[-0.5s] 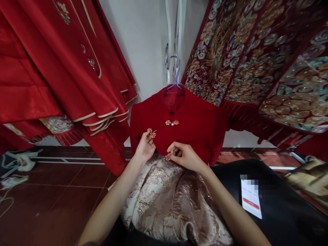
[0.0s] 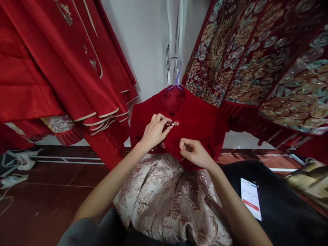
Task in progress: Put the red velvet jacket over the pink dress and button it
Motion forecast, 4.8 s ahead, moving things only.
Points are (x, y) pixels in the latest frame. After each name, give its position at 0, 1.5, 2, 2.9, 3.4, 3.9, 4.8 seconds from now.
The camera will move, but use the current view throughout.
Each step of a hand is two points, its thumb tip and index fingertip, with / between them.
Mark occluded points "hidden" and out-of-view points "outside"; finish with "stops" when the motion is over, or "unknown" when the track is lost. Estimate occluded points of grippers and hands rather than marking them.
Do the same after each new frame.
red velvet jacket: (178, 128) (177, 111) (178, 110) (177, 114) (177, 114) (177, 115) (170, 135)
pink brocade dress: (172, 198) (172, 198) (173, 182) stops
left hand: (172, 126)/(173, 123) (149, 114)/(154, 110) (147, 112)/(149, 99) (145, 109)/(143, 106) (135, 112)/(141, 108) (139, 110)/(139, 108) (138, 114)/(143, 108)
right hand: (182, 152)/(185, 152) (189, 116)/(207, 101) (202, 113)/(211, 105) (211, 121)/(210, 108) (218, 119)/(211, 107) (211, 116)/(209, 106) (212, 113)/(211, 103)

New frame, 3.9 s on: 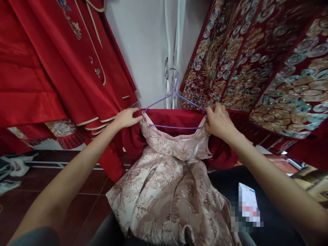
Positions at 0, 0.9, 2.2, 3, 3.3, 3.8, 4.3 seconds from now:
red velvet jacket: (176, 120) (169, 138) stops
left hand: (140, 115)/(139, 113) (139, 119)/(144, 113) (151, 130)/(150, 131) (151, 131)/(152, 132) (161, 132)/(163, 135) (128, 122)/(130, 122) (129, 118)/(131, 118)
right hand: (208, 121)/(206, 112) (209, 119)/(208, 109) (209, 142)/(207, 141) (228, 129)/(226, 128) (212, 107)/(210, 106) (205, 107)/(204, 107) (205, 107)/(204, 108)

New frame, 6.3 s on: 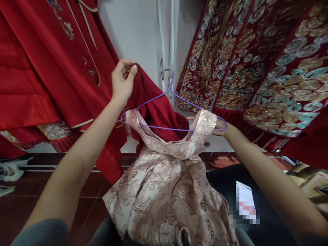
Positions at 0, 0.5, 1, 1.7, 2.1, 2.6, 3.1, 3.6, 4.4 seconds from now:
red velvet jacket: (159, 111) (156, 120) (163, 121) (173, 121) (170, 121) (173, 132) stops
left hand: (138, 65)/(135, 65) (138, 92)/(136, 92) (138, 98)/(136, 98) (136, 114)/(140, 107) (132, 118)/(130, 115) (166, 133)/(166, 130) (166, 136)/(163, 133) (165, 139)/(167, 136) (169, 134)/(169, 135)

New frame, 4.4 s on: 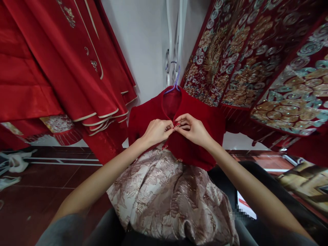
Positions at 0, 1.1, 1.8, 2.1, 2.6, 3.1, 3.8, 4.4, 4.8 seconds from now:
left hand: (173, 130)/(173, 131) (170, 135)/(174, 130) (164, 143)/(163, 141) (164, 145)/(161, 141) (151, 139)/(151, 134) (155, 141)/(154, 135) (154, 140)/(153, 135) (152, 138)/(152, 135) (148, 143)/(149, 141)
right hand: (176, 129)/(177, 122) (179, 145)/(181, 138) (162, 156)/(162, 149) (164, 152)/(164, 149) (166, 153)/(162, 149) (161, 143)/(158, 140) (161, 137)/(158, 134) (155, 135)/(153, 133) (167, 141)/(164, 140)

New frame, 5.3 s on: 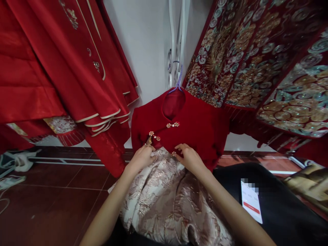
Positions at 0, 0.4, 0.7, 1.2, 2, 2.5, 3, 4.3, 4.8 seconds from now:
left hand: (156, 156)/(157, 151) (160, 153)/(168, 152) (161, 154)/(162, 149) (158, 152)/(157, 148) (157, 151)/(158, 150) (157, 152)/(158, 150) (156, 150)/(158, 150) (157, 151)/(158, 151) (163, 155)/(160, 152)
right hand: (176, 155)/(174, 150) (178, 154)/(178, 153) (184, 150)/(184, 149) (179, 154)/(176, 153) (165, 148)/(162, 146) (162, 149)/(158, 148) (160, 149)/(157, 147) (163, 162)/(160, 153) (164, 161)/(163, 152)

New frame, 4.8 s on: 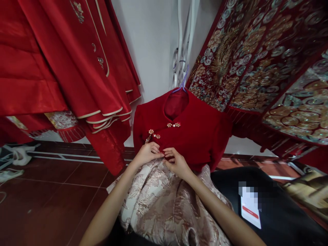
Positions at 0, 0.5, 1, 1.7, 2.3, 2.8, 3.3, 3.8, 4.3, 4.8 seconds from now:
red velvet jacket: (182, 131) (182, 131) (182, 131) (183, 132) (183, 133) (182, 133) (182, 119) (183, 112) (186, 124) (189, 127)
pink brocade dress: (172, 200) (172, 200) (172, 200) (172, 200) (172, 200) (172, 200) (172, 200) (172, 200) (178, 185) (178, 186)
left hand: (164, 155)/(161, 152) (155, 135)/(157, 135) (156, 136)/(156, 137) (178, 128)/(177, 124) (179, 125)/(176, 124) (174, 123)/(172, 122) (151, 119)/(152, 120) (148, 114)/(146, 107) (148, 107)/(145, 107) (146, 108)/(144, 111)
right hand: (164, 161)/(164, 152) (175, 162)/(175, 160) (174, 166)/(173, 163) (186, 177)/(191, 171) (194, 155)/(193, 154) (186, 131)/(183, 123) (194, 130)/(206, 116) (208, 118)/(217, 108) (213, 116)/(217, 113) (230, 119)/(225, 113)

